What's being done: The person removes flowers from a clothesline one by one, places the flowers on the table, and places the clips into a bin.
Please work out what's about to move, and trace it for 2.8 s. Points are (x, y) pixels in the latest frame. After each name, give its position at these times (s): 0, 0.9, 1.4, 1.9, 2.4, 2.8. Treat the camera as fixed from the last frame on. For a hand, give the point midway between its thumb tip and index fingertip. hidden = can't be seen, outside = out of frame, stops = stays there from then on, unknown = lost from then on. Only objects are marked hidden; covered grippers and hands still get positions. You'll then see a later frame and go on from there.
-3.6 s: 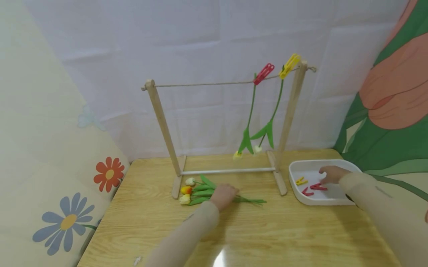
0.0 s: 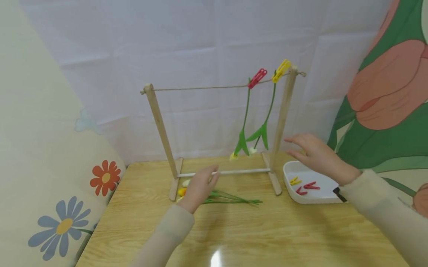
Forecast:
left hand: (221, 172) (218, 155) (225, 150) (229, 142) (235, 131) unknown
right hand: (289, 147) (285, 144) (282, 140) (281, 134) (274, 123) unknown

